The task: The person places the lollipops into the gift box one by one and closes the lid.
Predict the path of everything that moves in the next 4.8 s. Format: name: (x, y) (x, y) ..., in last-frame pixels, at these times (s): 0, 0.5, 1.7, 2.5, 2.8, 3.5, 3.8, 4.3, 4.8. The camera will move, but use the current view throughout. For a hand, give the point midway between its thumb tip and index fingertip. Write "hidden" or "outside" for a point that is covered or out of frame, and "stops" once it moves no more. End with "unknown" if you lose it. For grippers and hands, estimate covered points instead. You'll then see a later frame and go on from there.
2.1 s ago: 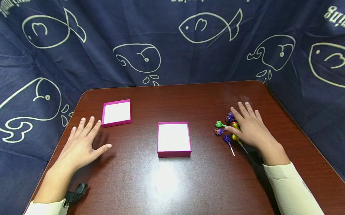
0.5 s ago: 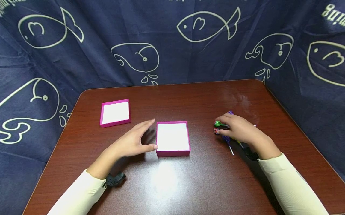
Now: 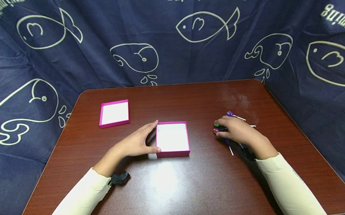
purple and red wrapped lollipop: (216, 131) (216, 131) (210, 127) (201, 124) (197, 123) (183, 120) (176, 119) (169, 125) (164, 131)
right hand: (219, 131) (218, 132) (214, 129) (204, 126) (199, 125) (187, 123) (180, 121) (174, 126) (169, 133)

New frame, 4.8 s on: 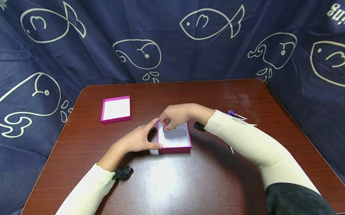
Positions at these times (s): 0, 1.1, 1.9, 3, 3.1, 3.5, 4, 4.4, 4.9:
purple and red wrapped lollipop: (165, 128) (166, 144) stops
dark purple wrapped lollipop: (231, 149) (231, 149) (231, 149) (231, 149) (231, 149) (231, 149) (231, 149) (231, 149) (224, 136)
right hand: (170, 130) (168, 143) (167, 145) (203, 118) (207, 120) (220, 124) (228, 128) (229, 134) (228, 136)

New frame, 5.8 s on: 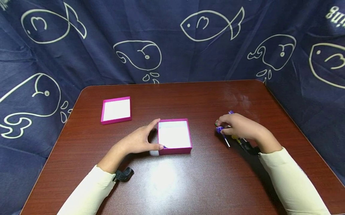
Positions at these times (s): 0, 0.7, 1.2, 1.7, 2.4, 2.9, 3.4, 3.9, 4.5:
dark purple wrapped lollipop: (220, 130) (206, 123) (191, 120) (177, 119) (168, 132) (166, 139) (165, 142) stops
right hand: (223, 130) (209, 124) (195, 120) (181, 120) (171, 131) (169, 139) (168, 141) (167, 141) (169, 135)

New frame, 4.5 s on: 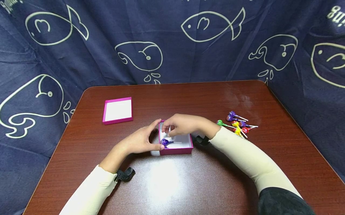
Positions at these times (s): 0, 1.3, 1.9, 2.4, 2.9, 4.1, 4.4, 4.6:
green wrapped lollipop: (220, 122) (220, 122) (219, 123) (218, 122) (209, 118) (177, 119) (170, 124) (167, 128)
right hand: (170, 135) (220, 117) (221, 124) (221, 124) (211, 119) (180, 120) (173, 125) (169, 129)

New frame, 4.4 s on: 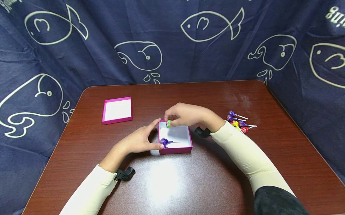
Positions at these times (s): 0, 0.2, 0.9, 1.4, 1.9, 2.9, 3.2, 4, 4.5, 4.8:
green wrapped lollipop: (169, 124) (166, 128) (165, 133) (164, 136) stops
right hand: (172, 125) (169, 129) (168, 135) (168, 135) (169, 136) (174, 126) (188, 111) (228, 107) (234, 113) (233, 113)

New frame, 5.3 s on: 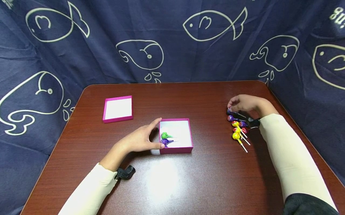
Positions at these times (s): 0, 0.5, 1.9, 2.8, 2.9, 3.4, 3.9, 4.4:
purple patterned wrapped lollipop: (230, 110) (219, 106) (178, 113) (166, 126) (167, 127) (170, 128) (170, 130) (170, 131)
right hand: (232, 110) (221, 106) (181, 114) (169, 127) (169, 128) (173, 131) stops

